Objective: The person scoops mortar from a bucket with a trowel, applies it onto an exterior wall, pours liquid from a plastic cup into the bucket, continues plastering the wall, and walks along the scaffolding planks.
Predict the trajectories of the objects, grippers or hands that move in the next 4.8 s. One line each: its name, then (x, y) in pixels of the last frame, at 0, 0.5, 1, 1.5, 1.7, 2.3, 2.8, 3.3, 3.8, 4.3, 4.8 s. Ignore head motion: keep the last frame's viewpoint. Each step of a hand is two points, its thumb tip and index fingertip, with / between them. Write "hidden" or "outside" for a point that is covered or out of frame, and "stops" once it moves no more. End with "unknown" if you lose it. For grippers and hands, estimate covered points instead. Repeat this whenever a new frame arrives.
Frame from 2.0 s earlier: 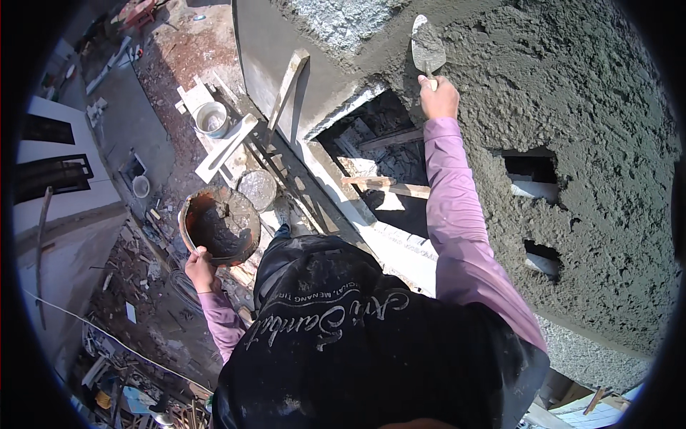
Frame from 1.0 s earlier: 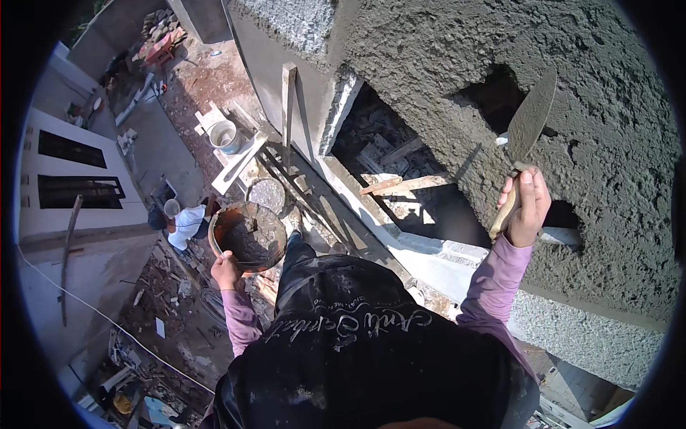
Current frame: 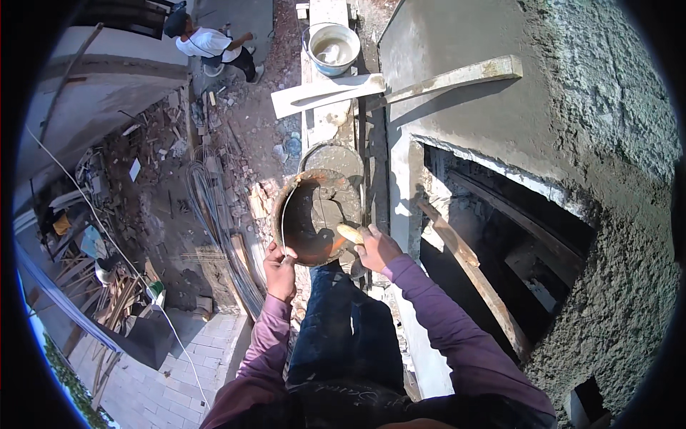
orange mortar bucket: (317, 217) (292, 209) (286, 226) (287, 230) (290, 228) (299, 217) (310, 209) (361, 198) (391, 201) (385, 194) (380, 194)
wooden-handled trowel: (334, 222) (315, 207) (307, 221) (307, 225) (310, 224) (318, 212) (331, 206) (378, 211) (421, 215) (404, 200) (403, 203)
gray bucket full of mortar: (331, 163) (331, 163) (331, 163) (332, 170) (333, 152) (333, 127) stops
clear plastic cup: (331, 51) (331, 51) hidden hidden hidden (331, 56) (370, 54) (377, 169) (385, 199) (379, 210) (379, 207)
left hand: (295, 255)/(296, 257) (272, 256)/(270, 260) (274, 269)/(272, 270) (275, 272)/(273, 275) (276, 270)/(274, 273) (289, 257)/(286, 259) (300, 251)/(299, 253) (355, 229)/(355, 228) (371, 230)/(371, 230) (365, 225)/(365, 224) (364, 223)/(363, 223)
right hand: (361, 244)/(363, 230) (362, 108)/(368, 109) (321, 79)/(324, 76) (340, 150)/(341, 141) (341, 134)/(342, 126) (335, 48)/(339, 43) (372, 51)/(373, 48) (392, 173)/(391, 163) (407, 202)/(403, 197) (392, 204)/(386, 204) (391, 204)/(385, 194)

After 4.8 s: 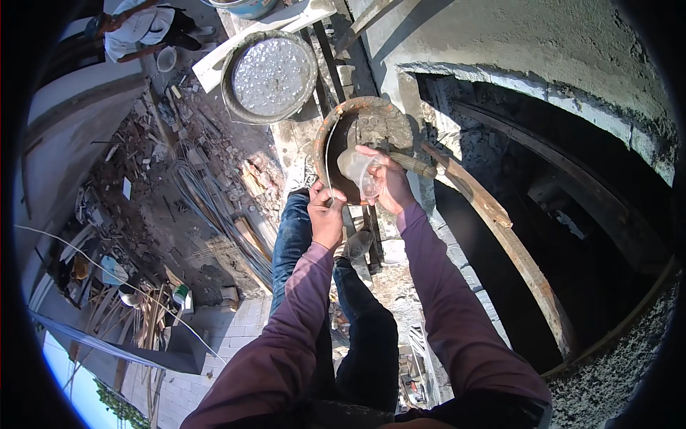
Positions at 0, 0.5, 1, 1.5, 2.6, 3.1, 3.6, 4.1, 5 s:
orange mortar bucket: (362, 150) (362, 145) (352, 137) (331, 165) (400, 353) (475, 413) outside outside outside
wooden-handled trowel: (399, 158) (409, 144) (386, 144) (360, 178) (414, 358) (458, 386) (477, 415) (479, 406) (428, 405)
clear plastic cup: (361, 172) (368, 155) (279, 8) outside hidden hidden hidden hidden hidden
left hand: (347, 196)/(346, 198) (347, 192)/(347, 194) (346, 185)/(347, 187) (334, 217)/(337, 215) (349, 357)/(361, 365) outside outside outside outside
right hand: (378, 164)/(367, 150) (396, 142)/(384, 146) outside (366, 104)/(349, 75) (394, 340)/(397, 330) (451, 398)/(473, 369) (463, 420)/(471, 411) (468, 411)/(485, 400) (436, 411)/(441, 395)

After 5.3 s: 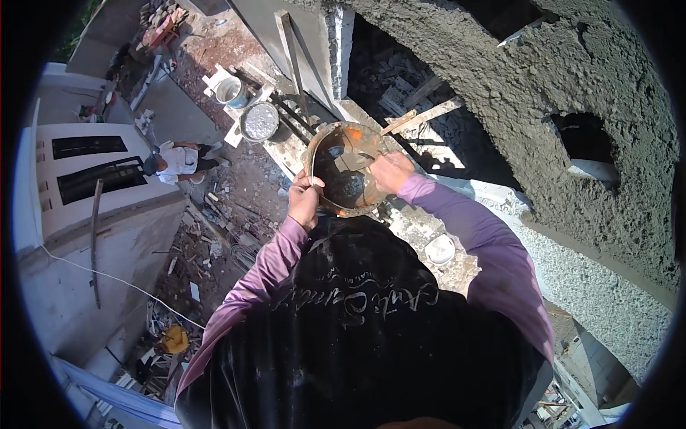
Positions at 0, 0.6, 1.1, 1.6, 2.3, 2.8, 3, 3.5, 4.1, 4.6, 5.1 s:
orange mortar bucket: (347, 168) (341, 177) (336, 166) (335, 160) (344, 168) (347, 167) (353, 164) (344, 173) (344, 163) stops
wooden-handled trowel: (359, 162) (355, 179) (349, 174) (354, 160) (361, 159) (345, 162) (363, 156) (359, 162) (352, 165) (361, 166) (361, 161)
left hand: (319, 186)/(322, 183) (318, 197)/(321, 195) (308, 192)/(311, 189) (310, 188)/(313, 189) (314, 190)/(297, 167) (316, 185)/(314, 181) (320, 182)/(318, 181) (315, 194)/(318, 194) (316, 188)/(318, 187) (329, 193)/(326, 189) (329, 189)/(319, 191)
right hand: (382, 176)/(381, 172) (379, 176)/(381, 170) (350, 175)/(350, 184) (368, 176)/(369, 170) (378, 168)/(379, 163) (364, 176)/(368, 171) (368, 167)/(372, 160) (372, 173)/(377, 169) (364, 166)/(369, 161) (376, 173)/(378, 167) (374, 161)/(376, 158)

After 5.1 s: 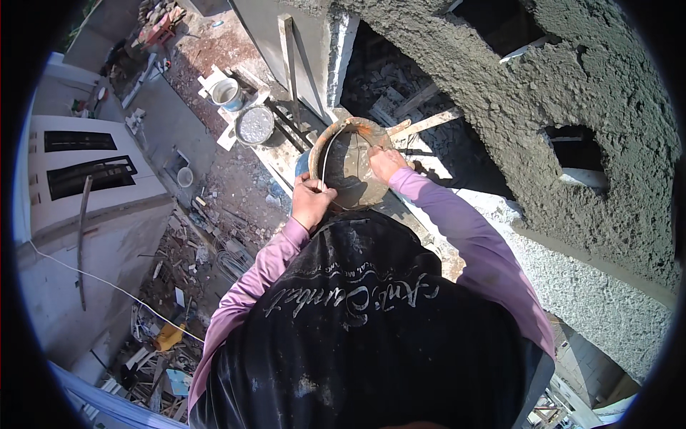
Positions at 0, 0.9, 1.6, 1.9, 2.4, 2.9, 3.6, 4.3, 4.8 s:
orange mortar bucket: (352, 163) (353, 161) (352, 151) (342, 151) (336, 145) (313, 119) (240, 127) (293, 101) (285, 129)
wooden-handled trowel: (362, 163) (359, 168) (370, 147) (356, 147) (367, 130) (337, 125) outside (334, 122) outside
left hand: (332, 189)/(321, 191) (330, 187)/(325, 191) (334, 171)/(331, 177) (326, 172)/(322, 179) (321, 164)/(317, 171) (291, 145)/(291, 153) (232, 156)/(235, 161) (275, 133)/(272, 140) (268, 158)/(269, 164)
right hand: (375, 164)/(377, 161) (360, 178)/(363, 184) (380, 154)/(384, 151) (379, 156)/(382, 151) (384, 141)/(387, 135) (361, 131)/(365, 128) outside (352, 125)/(357, 120) outside

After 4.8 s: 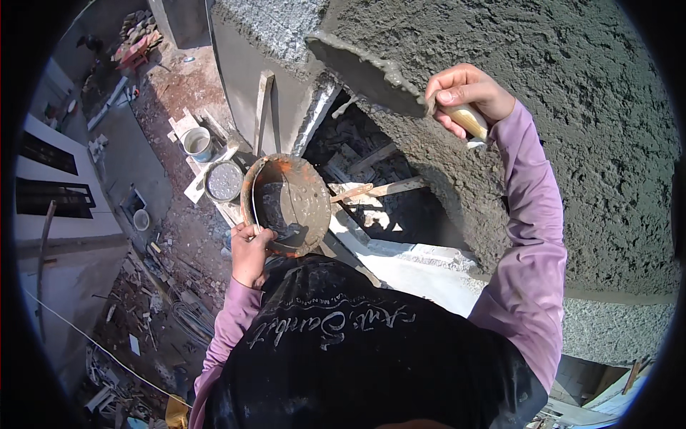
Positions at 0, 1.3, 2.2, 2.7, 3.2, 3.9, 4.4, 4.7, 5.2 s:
orange mortar bucket: (285, 205) (315, 219) (384, 235) (349, 240) (367, 231) (373, 244) (376, 243) (410, 248) (367, 245)
wooden-handled trowel: (394, 91) (466, 134) (384, 234) (515, 181) (456, 215) (482, 248) (575, 214) (405, 250) (505, 246)
left hand: (269, 232)/(269, 237) (298, 243)/(297, 247) (359, 253)/(357, 256) (336, 262)/(335, 268) (354, 253)/(351, 259) (354, 265)/(351, 268) (366, 261)/(358, 257) (389, 266)/(384, 269) (349, 264)/(347, 267)
right hand: (441, 92)/(436, 106) (506, 142)/(498, 149) (403, 242)/(406, 234) (534, 187)/(526, 192) (476, 237)/(480, 230) (514, 266)/(515, 261) (580, 243)/(579, 246) (420, 261)/(423, 253) (542, 267)/(537, 259)

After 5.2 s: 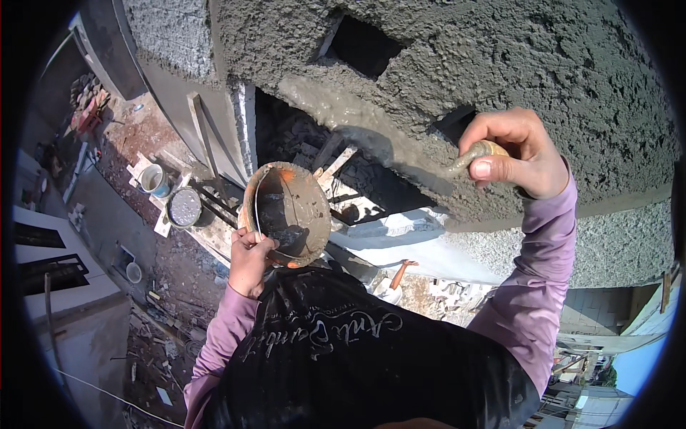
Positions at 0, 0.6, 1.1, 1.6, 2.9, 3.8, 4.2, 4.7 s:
orange mortar bucket: (286, 214) (293, 209) (276, 206) (232, 221) (239, 174) (190, 221) (200, 165) (183, 148)
wooden-handled trowel: (402, 150) (377, 174) (309, 183) (478, 12) (263, 199) (429, 35) (226, 183) (224, 171)
left hand: (272, 239)/(271, 243) (285, 230)/(280, 234) (254, 230)/(253, 236) (224, 243)/(222, 247) (213, 165)/(215, 178) (165, 216)/(164, 231) (177, 158)/(176, 177) (170, 130)/(169, 144)
right hand: (473, 162)/(467, 156) (406, 197)/(411, 185) (347, 200)/(352, 185) (502, 44)/(489, 52) (280, 198)/(283, 188) (430, 60)/(423, 72) (254, 183)/(256, 175) (239, 165)/(242, 161)

